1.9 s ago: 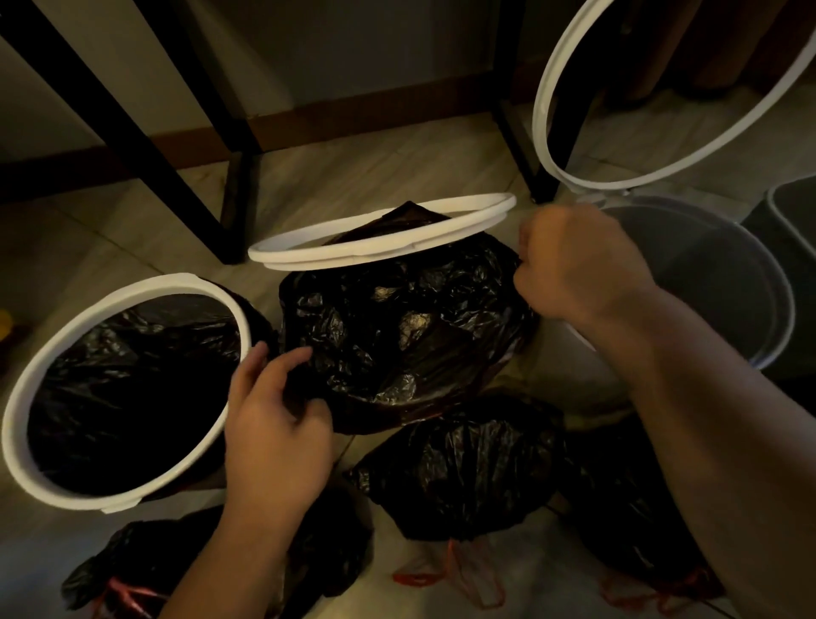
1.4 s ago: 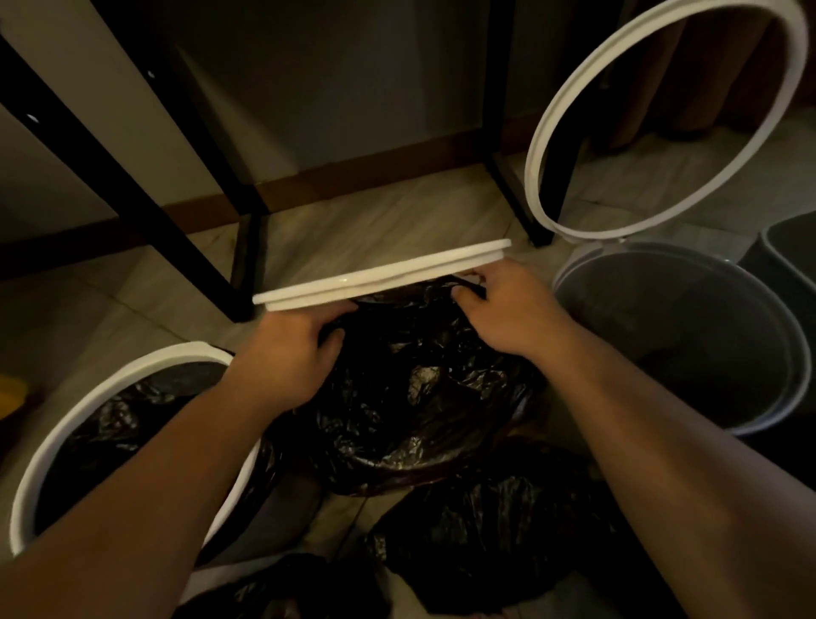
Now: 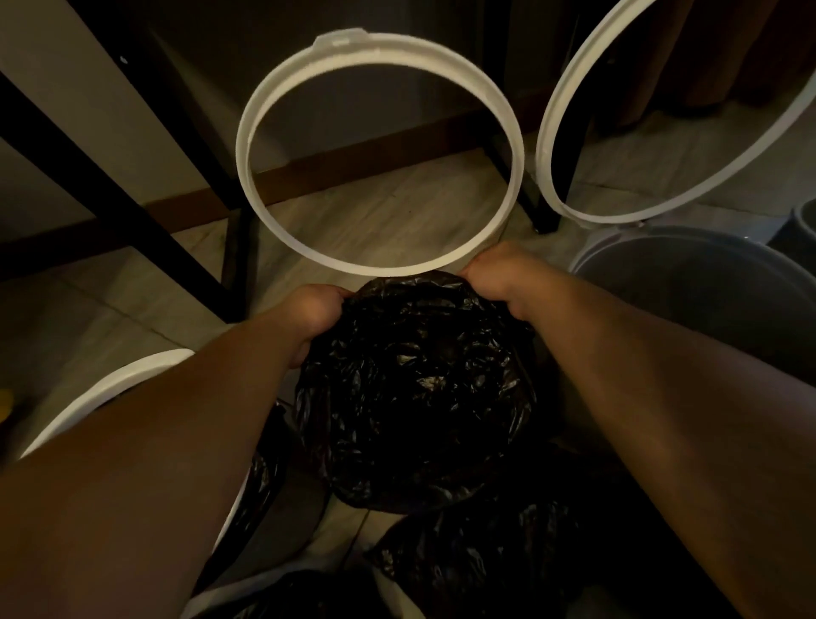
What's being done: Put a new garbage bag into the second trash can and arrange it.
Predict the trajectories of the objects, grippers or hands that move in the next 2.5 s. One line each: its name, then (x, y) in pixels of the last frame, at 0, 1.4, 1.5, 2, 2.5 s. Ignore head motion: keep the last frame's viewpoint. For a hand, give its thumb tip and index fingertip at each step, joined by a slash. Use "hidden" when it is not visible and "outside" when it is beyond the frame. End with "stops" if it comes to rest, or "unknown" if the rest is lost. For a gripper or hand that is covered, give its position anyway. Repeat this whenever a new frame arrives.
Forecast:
white plastic trash can ring: (380, 154) (402, 341) (402, 335) (403, 329) (416, 391)
black garbage bag: (414, 387) (412, 400) (412, 406) (414, 413) (414, 413)
left hand: (342, 311)/(366, 312) (321, 381)/(321, 375) (311, 382)/(318, 373) (188, 429)/(241, 401) (306, 457)/(275, 426)
right hand: (460, 275)/(461, 279) (477, 348)/(485, 302) (475, 349)/(487, 303) (524, 351)/(518, 317) (529, 405)/(527, 353)

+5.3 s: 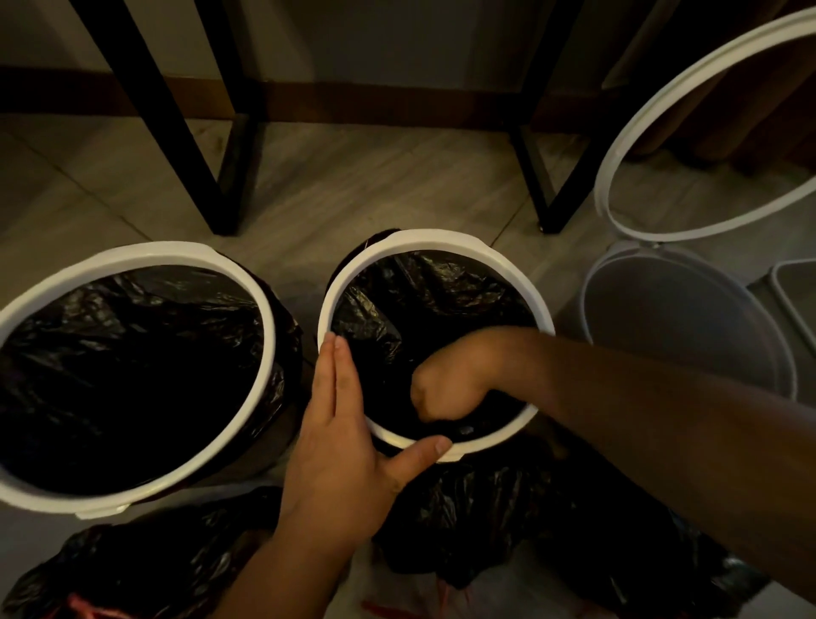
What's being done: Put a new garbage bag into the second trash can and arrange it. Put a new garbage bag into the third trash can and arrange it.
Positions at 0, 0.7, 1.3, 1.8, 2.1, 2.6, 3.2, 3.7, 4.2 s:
black garbage bag: (427, 338) hidden hidden hidden hidden hidden hidden hidden (422, 361)
black garbage bag: hidden outside outside outside outside outside (461, 303) (780, 443) outside

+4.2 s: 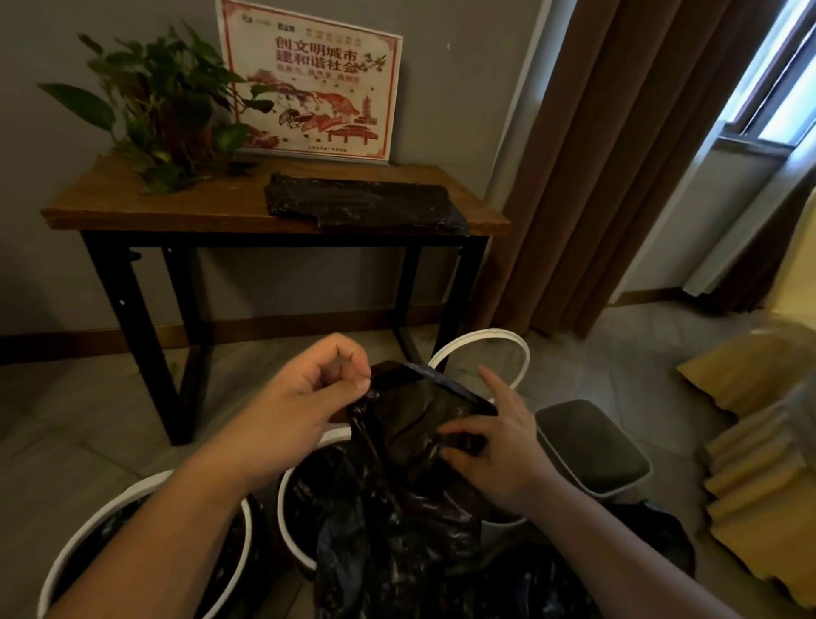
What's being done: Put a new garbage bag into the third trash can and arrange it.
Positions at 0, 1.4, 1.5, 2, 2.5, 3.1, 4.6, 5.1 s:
black garbage bag: (402, 485) (548, 427) (548, 432) (548, 446) (561, 467) (547, 467) (547, 463) (525, 477)
left hand: (364, 382)/(374, 391) (468, 405)/(475, 386) (474, 405)/(476, 371) (481, 428)/(488, 416) (506, 452)/(508, 437) (467, 472)/(471, 431) (470, 454)/(474, 450) (453, 468)/(449, 450)
right hand: (445, 449)/(436, 427) (654, 427)/(646, 423) (649, 434)/(638, 425) (638, 441)/(628, 435) (652, 473)/(644, 452) (640, 477)/(632, 455) (643, 467)/(630, 460) (618, 463)/(616, 470)

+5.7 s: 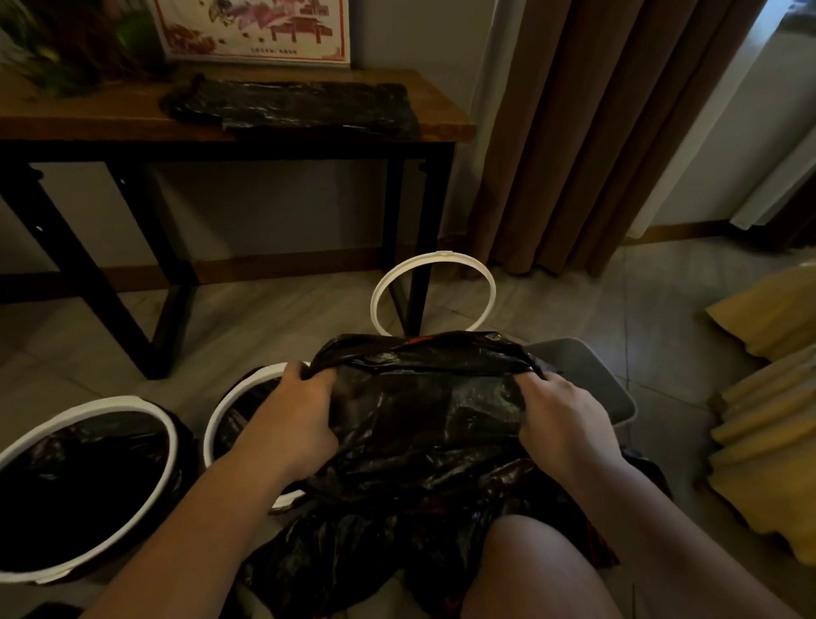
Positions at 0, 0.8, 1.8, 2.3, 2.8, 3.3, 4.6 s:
black garbage bag: (427, 415) (408, 400) (432, 407) (431, 418) (434, 424) (448, 406) (441, 419)
left hand: (328, 431)/(339, 384) (318, 432)/(335, 389) (426, 428)/(418, 394) (426, 429)/(420, 426) (423, 430)/(425, 416) (386, 395)/(408, 402) (406, 478)/(379, 418)
right hand: (527, 408)/(512, 385) (504, 403)/(498, 369) (451, 433)/(447, 429) (446, 432)/(440, 429) (455, 421)/(444, 418) (485, 371)/(479, 359) (501, 445)/(503, 413)

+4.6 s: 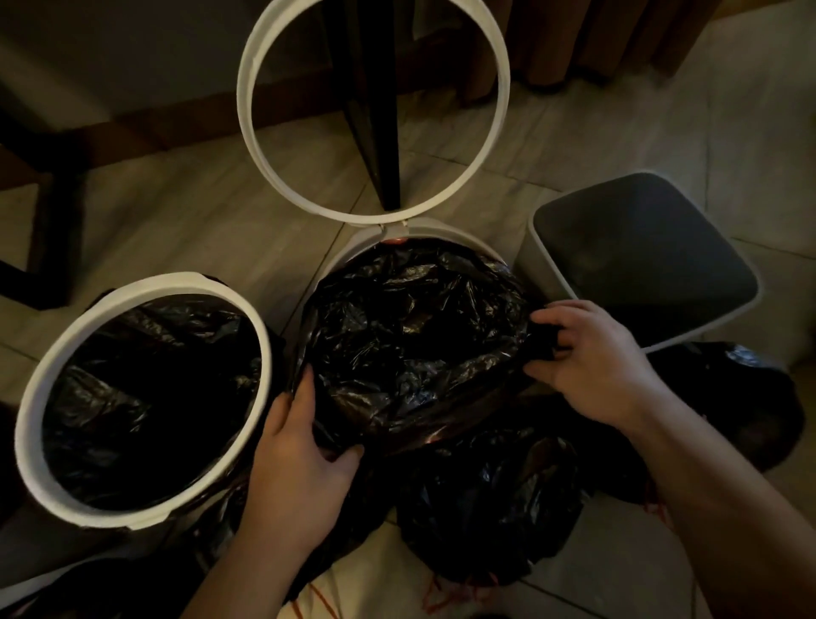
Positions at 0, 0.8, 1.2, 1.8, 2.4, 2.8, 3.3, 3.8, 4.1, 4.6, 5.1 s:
white plastic trash can ring: (374, 96) (374, 96) (374, 96) (374, 96) (374, 96) (374, 96) (399, 184) (413, 266) (413, 266) (414, 252) (417, 316)
black garbage bag: (418, 342) (418, 337) (424, 333) (426, 325) (421, 330) (418, 326) (416, 324) (416, 329) (416, 329) (416, 320) (416, 320)
left hand: (365, 444)/(310, 356) (310, 409)/(317, 375) (342, 276)/(343, 264) (318, 254)/(333, 255) (336, 261)/(352, 252) (333, 235)/(342, 237) (331, 340)/(306, 299) (332, 343)/(304, 312) (339, 342)/(303, 313) (269, 343)/(287, 325) (318, 344)/(308, 319)
right hand: (522, 370)/(525, 318) (549, 348)/(529, 309) (474, 260)/(465, 244) (455, 218)/(449, 222) (453, 229)/(451, 241) (459, 215)/(450, 225) (501, 323)/(515, 283) (504, 323)/(513, 296) (506, 318)/(508, 299) (513, 299)/(509, 234) (479, 396)/(467, 366)

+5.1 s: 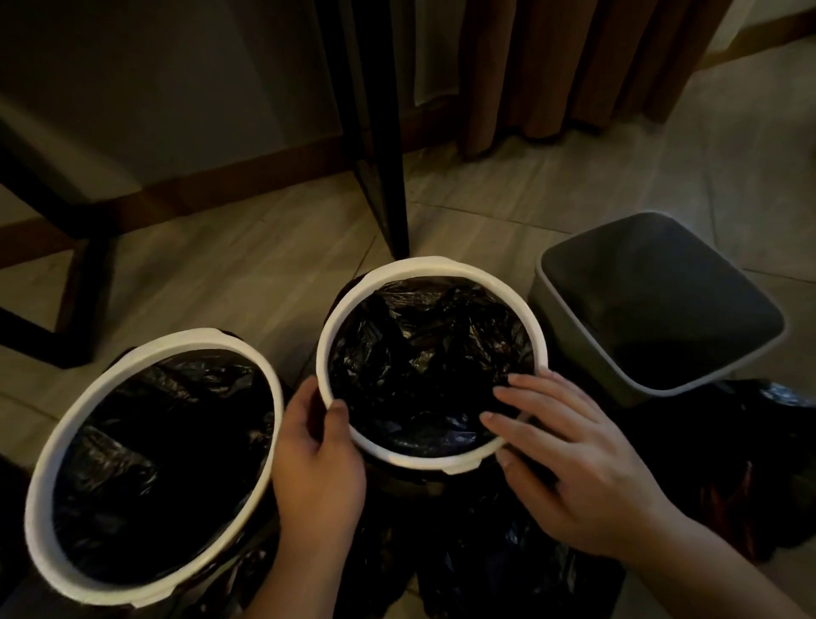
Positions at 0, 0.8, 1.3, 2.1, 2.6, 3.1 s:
black garbage bag: (430, 366) (430, 366) (437, 370) (441, 377) (446, 373) (454, 378)
left hand: (332, 396)/(321, 370) (347, 391)/(311, 359) (353, 369)/(315, 324) (360, 368)/(320, 318) stops
right hand: (500, 447)/(484, 415) (486, 442)/(480, 418) (399, 388)/(397, 374) (433, 386)/(426, 389) (413, 396)/(419, 395) (439, 383)/(451, 384)

